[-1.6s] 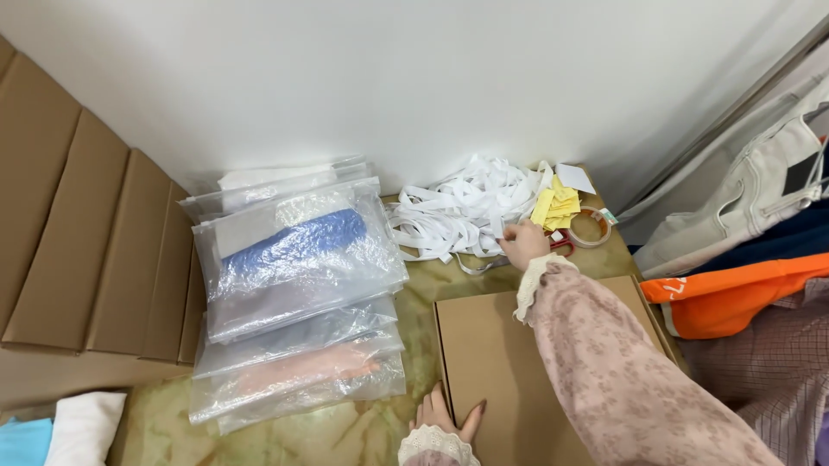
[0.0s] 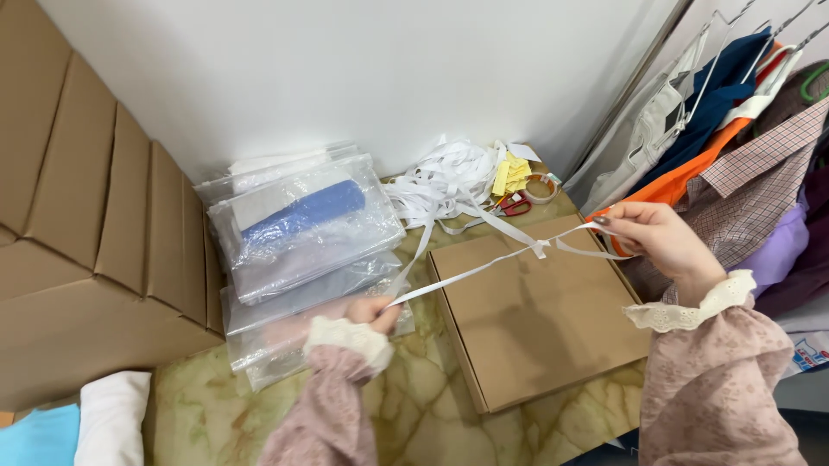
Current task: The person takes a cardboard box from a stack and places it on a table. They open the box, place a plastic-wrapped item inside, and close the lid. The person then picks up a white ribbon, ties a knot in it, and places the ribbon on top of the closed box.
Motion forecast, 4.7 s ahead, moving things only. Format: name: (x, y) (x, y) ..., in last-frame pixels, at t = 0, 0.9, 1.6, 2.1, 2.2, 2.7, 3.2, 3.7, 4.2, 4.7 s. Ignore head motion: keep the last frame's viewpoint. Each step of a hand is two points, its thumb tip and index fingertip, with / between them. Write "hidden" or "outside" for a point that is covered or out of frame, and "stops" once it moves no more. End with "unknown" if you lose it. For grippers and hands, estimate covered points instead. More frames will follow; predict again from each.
loose white ribbon: (473, 271) (331, 356) (200, 419) (211, 406) (205, 406) (219, 400) (217, 399) (219, 402) stops
long white ribbon strand: (499, 225) (480, 244) (440, 257) (457, 244) (462, 243) (425, 261) (431, 256) (437, 253) stops
right hand: (604, 222)/(604, 231) (595, 201)/(600, 212) (461, 306)/(458, 310) (471, 311)/(470, 316) (476, 307)/(475, 314) (421, 349)/(416, 356) (422, 348)/(420, 362) (433, 363)/(422, 367) (431, 354)/(427, 364) (431, 351)/(434, 359)

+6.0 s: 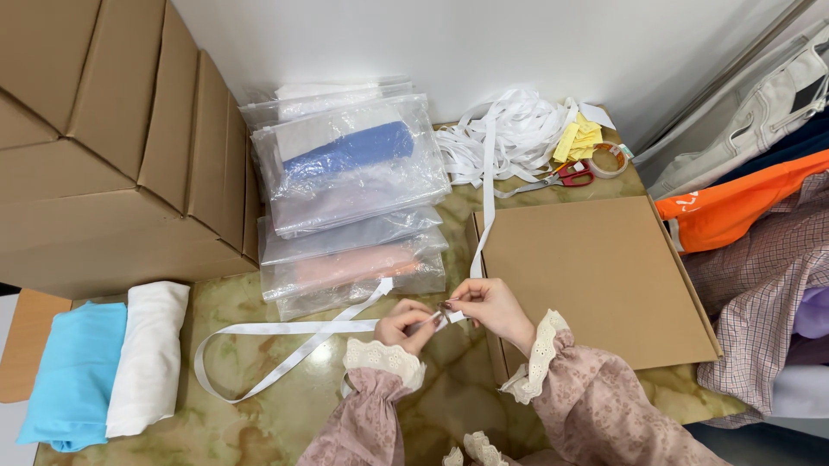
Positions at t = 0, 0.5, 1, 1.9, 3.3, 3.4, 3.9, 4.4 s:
left hand: (439, 321)/(439, 326) (452, 325)/(453, 330) (451, 325)/(456, 329) (447, 324)/(448, 335) (431, 321)/(435, 337) (429, 323)/(435, 335) (420, 322)/(421, 334) (417, 327)/(427, 327)

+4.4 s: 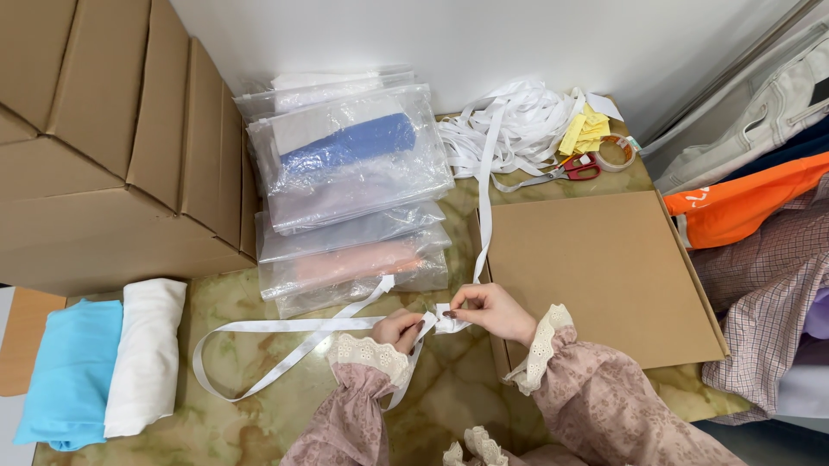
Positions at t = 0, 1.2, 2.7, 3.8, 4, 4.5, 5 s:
left hand: (419, 324)/(429, 324) (438, 340)/(429, 327) (435, 350)/(434, 343) (438, 354)/(436, 341) (437, 357)/(436, 342) (439, 342)/(439, 344) (440, 345)/(434, 355)
right hand: (451, 315)/(450, 314) (447, 327)/(443, 324) (448, 344)/(445, 343) (445, 344)/(443, 343) (445, 345)/(444, 344) (452, 343)/(454, 346) (451, 348)/(449, 348)

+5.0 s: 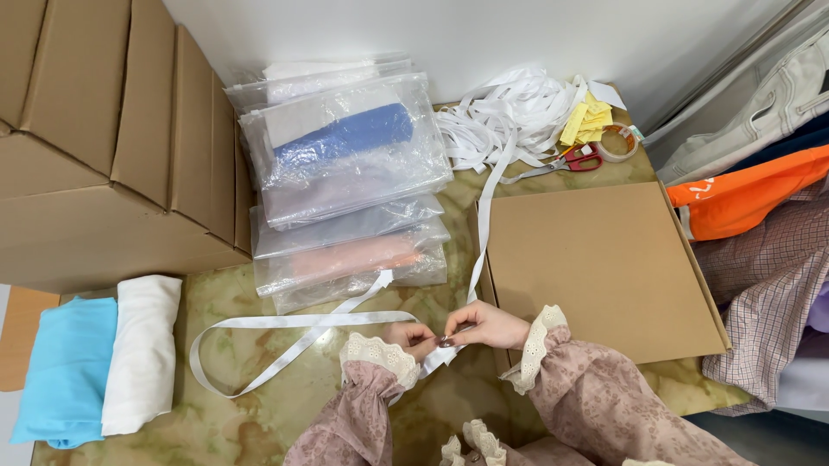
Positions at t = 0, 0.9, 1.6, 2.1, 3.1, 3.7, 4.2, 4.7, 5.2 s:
loose white ribbon: (250, 322) (251, 321) (252, 321) (251, 321) (251, 322) (252, 321) (252, 320) (251, 319) (296, 320)
left hand: (438, 340)/(432, 349) (431, 332)/(430, 339) (433, 335)/(424, 349) (431, 336)/(422, 351) (445, 351)/(442, 346) (451, 340)/(448, 344) (442, 336)/(442, 347) (434, 327)/(431, 345) (359, 369)/(339, 364)
right hand: (449, 343)/(447, 343) (446, 350)/(444, 344) (443, 335)/(446, 336) (440, 336)/(445, 335) (445, 343)/(446, 343) (444, 325)/(445, 339) (452, 327)/(453, 337) (459, 322)/(465, 330) (504, 265)/(505, 273)

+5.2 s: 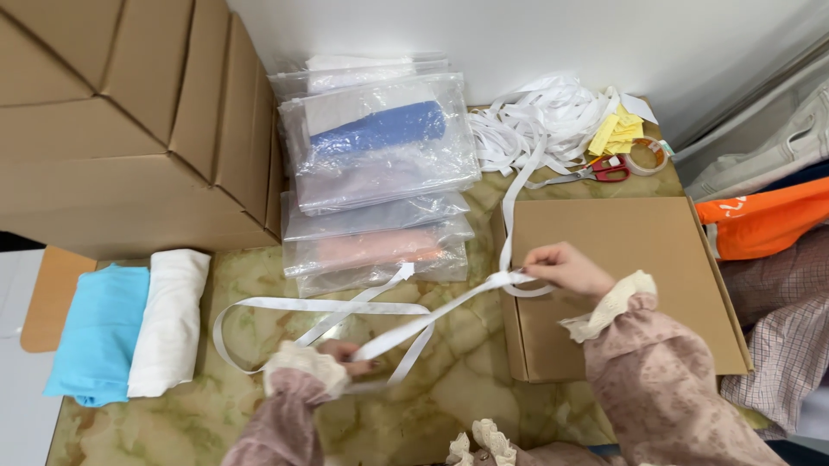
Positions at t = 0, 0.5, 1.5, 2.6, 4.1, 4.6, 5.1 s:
flat brown cardboard box: (618, 282) (618, 282) (618, 282) (618, 282) (602, 285) (611, 287) (645, 313)
loose white ribbon: (317, 307) (293, 321) (262, 360) (225, 342) (339, 341) stops
long white ribbon strand: (508, 214) (510, 211) (511, 212) (508, 212) (532, 229) stops
left hand: (376, 360)/(355, 354) (176, 360)/(181, 364) (363, 310)/(351, 306) (334, 365)/(341, 343) (524, 364)/(534, 337) (528, 354)/(526, 317) (548, 329)/(521, 317)
right hand: (524, 271)/(525, 278) (557, 238)/(558, 244) (511, 292)/(511, 298) (503, 277)/(506, 287) (711, 286)/(742, 293) (732, 291)/(715, 283) (778, 342)/(752, 327)

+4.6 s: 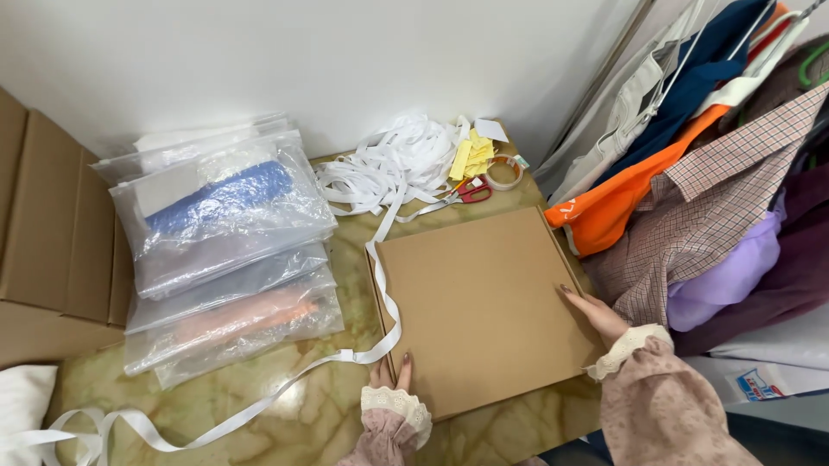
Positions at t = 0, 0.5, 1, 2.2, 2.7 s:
flat brown cardboard box: (482, 307) (501, 333) (529, 420) outside (336, 430)
left hand: (417, 394)/(407, 356) (402, 372)/(389, 361) (400, 428)/(401, 409) outside outside/(170, 457)
right hand: (567, 293)/(561, 286) (604, 337)/(590, 324) outside/(653, 432) outside/(507, 460) outside/(444, 441)

